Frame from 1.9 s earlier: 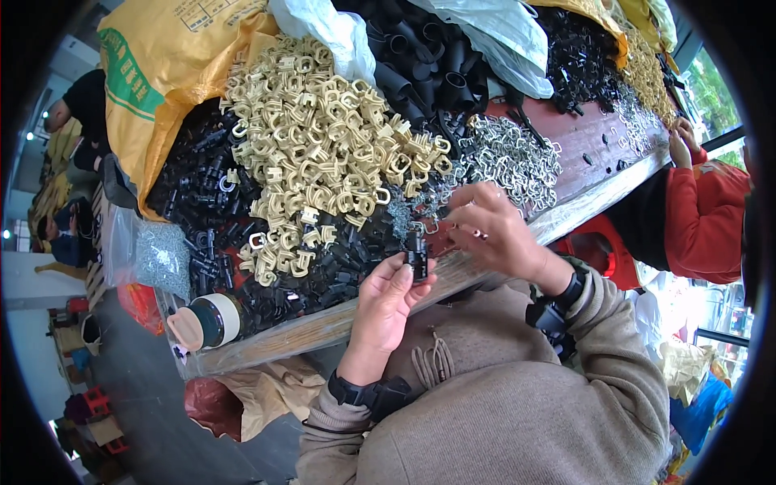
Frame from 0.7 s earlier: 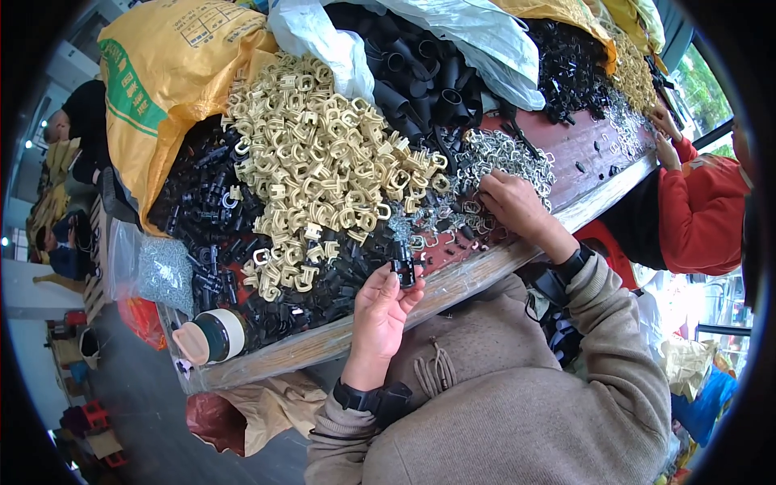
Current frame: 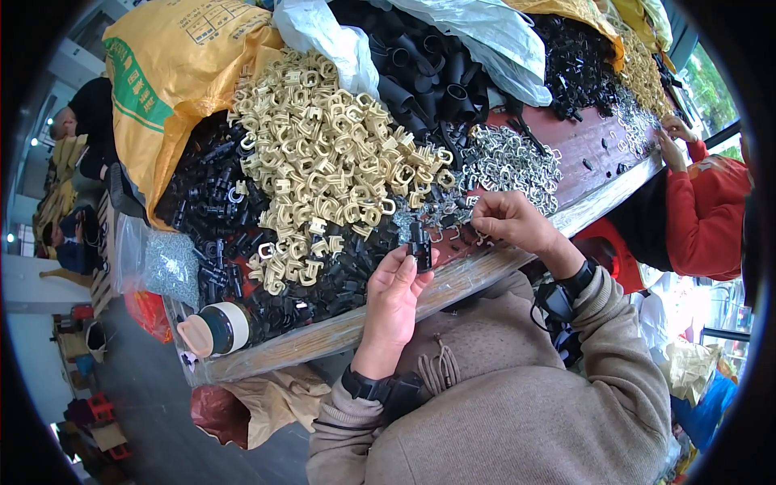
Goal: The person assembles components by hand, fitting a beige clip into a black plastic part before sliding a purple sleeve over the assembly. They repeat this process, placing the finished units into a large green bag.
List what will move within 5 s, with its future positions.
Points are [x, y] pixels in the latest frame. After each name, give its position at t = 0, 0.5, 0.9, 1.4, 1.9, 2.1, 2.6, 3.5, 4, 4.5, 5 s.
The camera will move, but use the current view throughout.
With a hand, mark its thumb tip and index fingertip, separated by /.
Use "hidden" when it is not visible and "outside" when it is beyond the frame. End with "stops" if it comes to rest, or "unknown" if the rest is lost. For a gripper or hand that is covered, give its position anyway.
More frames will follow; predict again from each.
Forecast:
black plastic valve body: [420, 246] [434, 255] [421, 257] [432, 261] [436, 264] [436, 264] [433, 262] [407, 258] [405, 253] [420, 256] [428, 270]
small silver metal clip: [466, 218] [447, 244] [437, 263] [439, 267] hidden hidden hidden hidden hidden hidden hidden
beige plastic clip: hidden hidden hidden hidden hidden hidden hidden [447, 183] [432, 257] [437, 250] [436, 273]
left hand: [410, 260]/[416, 245] [424, 266]/[432, 249] [408, 268]/[424, 252] [417, 273]/[430, 257] [422, 278]/[436, 263] [426, 279]/[438, 265] [425, 279]/[434, 262] [400, 272]/[407, 256] [397, 268]/[409, 253] [407, 269]/[421, 256] [418, 277]/[432, 267]
right hand: [475, 222]/[483, 228] [451, 246]/[450, 243] [450, 258]/[449, 261] [451, 265]/[455, 267] [452, 277]/[455, 270] [451, 280]/[454, 271] [449, 286]/[452, 272] [450, 191]/[447, 172] [442, 250]/[433, 246] [448, 240]/[443, 238] [443, 261]/[436, 255]

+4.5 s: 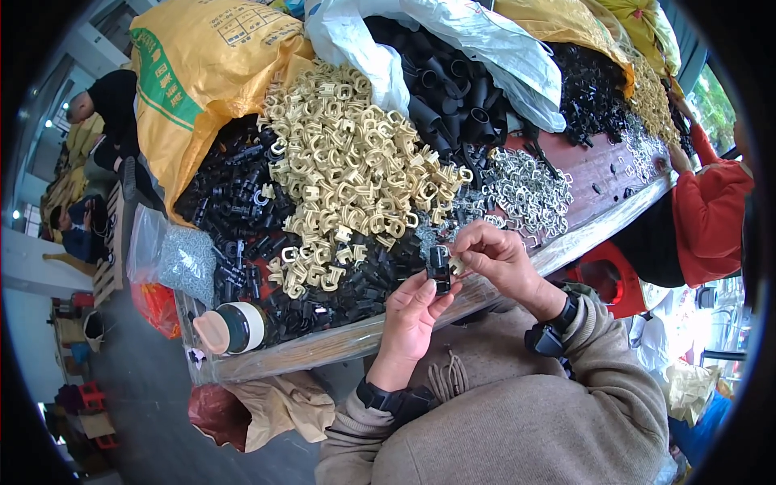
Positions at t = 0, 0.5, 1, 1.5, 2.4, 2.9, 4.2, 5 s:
black plastic valve body: [439, 269] [447, 282] [451, 291] [446, 277] [444, 268] [455, 270] [432, 264] [446, 299]
beige plastic clip: [456, 264] [454, 285] [454, 291] [445, 286] [446, 280] [456, 280] [427, 274] [442, 299]
small black plastic insert: hidden hidden hidden [489, 246] [475, 264] hidden hidden hidden
dark plastic tube sleeve: hidden hidden hidden hidden hidden hidden [487, 217] [475, 297]
left hand: [426, 281]/[439, 270] [436, 289]/[449, 281] [439, 291]/[451, 288] [438, 289]/[446, 282] [440, 283]/[439, 266] [452, 288]/[454, 271] [421, 277]/[424, 260] [447, 301]/[448, 285]
right hand: [466, 255]/[461, 253] [462, 274]/[456, 268] [458, 279]/[452, 271] [501, 255]/[503, 242] [481, 261]/[477, 259] [466, 280]/[463, 264] [483, 237]/[477, 213] [482, 311]/[468, 284]

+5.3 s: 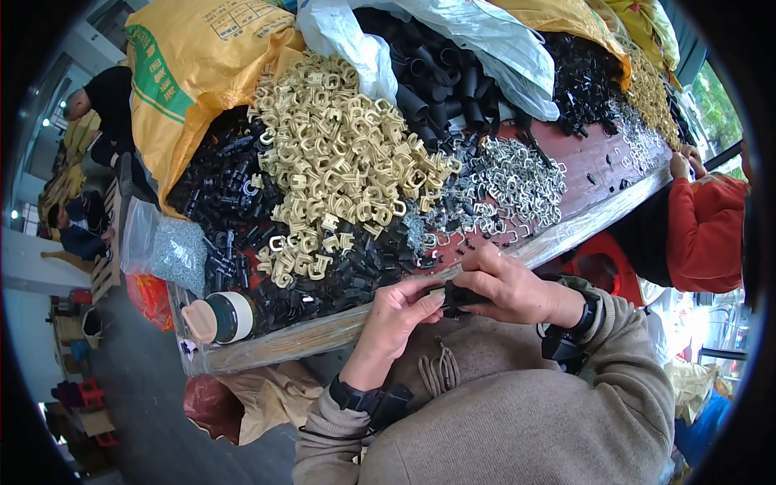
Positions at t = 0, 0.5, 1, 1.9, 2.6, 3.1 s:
dark plastic tube sleeve: [466, 295] [458, 294] [475, 324] hidden hidden hidden
left hand: [441, 292]/[444, 277] [438, 288]/[438, 273] [457, 315]/[448, 270] [411, 278]/[453, 237] [451, 310]/[470, 245] [444, 269]/[441, 223]
right hand: [472, 312]/[458, 283] [461, 322]/[439, 271] [477, 363]/[436, 312] [446, 365]/[420, 324] [457, 368]/[447, 341] [471, 327]/[464, 299]

